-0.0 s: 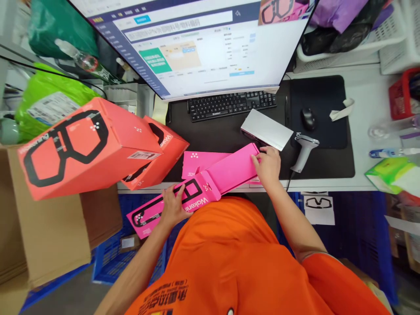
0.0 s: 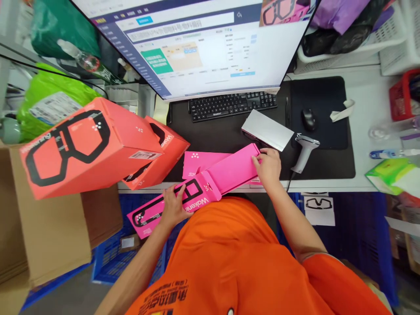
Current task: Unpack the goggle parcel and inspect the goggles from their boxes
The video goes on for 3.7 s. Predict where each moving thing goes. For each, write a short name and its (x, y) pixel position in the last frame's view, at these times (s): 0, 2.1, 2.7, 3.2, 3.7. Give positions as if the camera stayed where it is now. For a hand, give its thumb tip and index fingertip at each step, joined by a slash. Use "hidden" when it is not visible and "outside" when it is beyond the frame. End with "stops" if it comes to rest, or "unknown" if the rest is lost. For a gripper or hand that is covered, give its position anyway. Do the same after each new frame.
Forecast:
left hand: (194, 208)/(184, 185) (145, 311)/(157, 274) (152, 312)/(181, 246) (152, 269)/(142, 265) (163, 250)/(182, 241)
right hand: (254, 156)/(255, 160) (241, 307)/(234, 272) (308, 311)/(302, 297) (309, 272)/(290, 262) (312, 258)/(293, 259)

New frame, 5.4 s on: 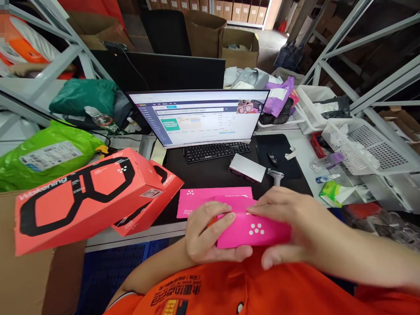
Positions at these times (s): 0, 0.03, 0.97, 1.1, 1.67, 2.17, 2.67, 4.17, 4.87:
pink Wakening box: (251, 228) (251, 227) (353, 195) (348, 200) (309, 193) (306, 200) stops
pink Wakening box: (215, 198) (215, 198) (220, 200) (218, 201) (217, 200) (216, 202) (212, 202) (197, 201) (205, 203)
left hand: (251, 249)/(236, 217) (251, 248)/(237, 217) (214, 201)/(211, 190) (210, 203)/(209, 191) (209, 214)/(215, 188) (214, 214)/(216, 192) (206, 218)/(195, 199) (200, 208)/(187, 202) (201, 209)/(188, 198)
right hand: (252, 254)/(247, 217) (251, 249)/(247, 214) (408, 243)/(406, 238) (382, 245)/(373, 238) (318, 211)/(310, 209) (261, 202)/(263, 196) (245, 204)/(242, 188) (208, 203)/(206, 196) (214, 208)/(213, 204)

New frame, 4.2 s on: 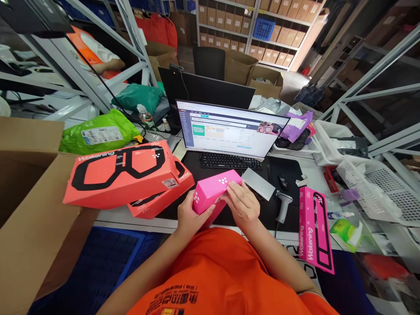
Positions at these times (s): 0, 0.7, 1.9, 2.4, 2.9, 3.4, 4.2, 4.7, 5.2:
pink Wakening box: (215, 192) (221, 195) (219, 215) (211, 210) (215, 213) (224, 222) (222, 208) (222, 208) (225, 203)
left hand: (212, 204)/(201, 195) (213, 204)/(203, 192) (208, 228)/(209, 203) (234, 228)/(206, 203) (236, 225)/(213, 201) (247, 243)/(236, 206) (239, 229)/(222, 193) (226, 236)/(200, 197) (232, 234)/(201, 201)
right hand: (223, 198)/(226, 187) (228, 202)/(231, 195) (227, 223)/(218, 198) (227, 206)/(225, 179) (237, 211)/(227, 183) (249, 216)/(239, 186) (253, 199)/(234, 181) (241, 181)/(236, 167) (239, 192)/(237, 184)

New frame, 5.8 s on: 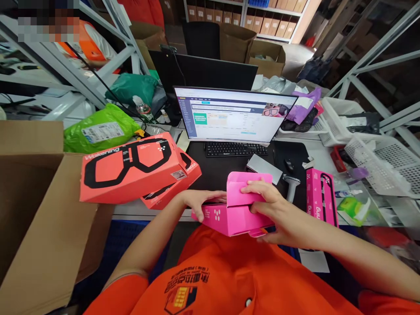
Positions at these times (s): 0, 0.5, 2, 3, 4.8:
pink Wakening box: (235, 210) (252, 227) (198, 215) hidden (216, 210)
left hand: (202, 235)/(234, 202) (229, 235)/(263, 197) (193, 235)/(194, 208) unknown
right hand: (254, 237)/(254, 223) (299, 266)/(290, 237) (255, 205)/(255, 198) (242, 226)/(242, 208) unknown

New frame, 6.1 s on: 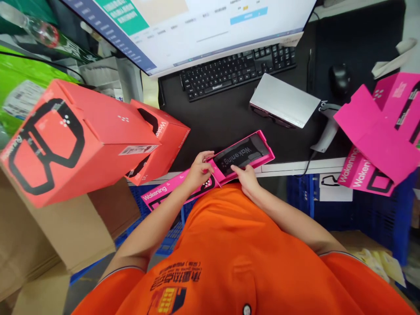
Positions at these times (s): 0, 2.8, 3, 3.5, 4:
pink Wakening box: (203, 174) (192, 184) stops
pink cardboard insert: (379, 133) hidden (268, 160) (253, 157) (239, 157)
left hand: (211, 170)/(213, 174) (222, 190)/(216, 170) (222, 191)/(217, 169) (224, 190)/(216, 168) (225, 187)/(219, 162)

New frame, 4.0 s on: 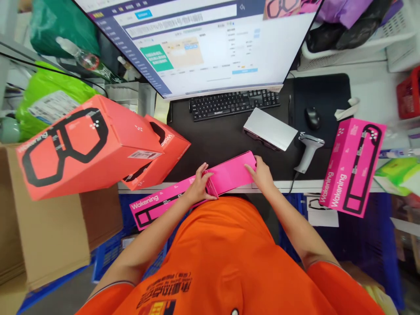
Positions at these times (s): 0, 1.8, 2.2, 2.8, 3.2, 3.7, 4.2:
pink Wakening box: (187, 192) (118, 211) (146, 218) (193, 216) (220, 215) (229, 225) (217, 237)
right hand: (246, 165)/(251, 158) (167, 262)/(152, 219) (191, 222)/(166, 222) (226, 220)/(203, 175) (243, 222)/(222, 176) (269, 213)/(260, 213) (253, 233)/(244, 239)

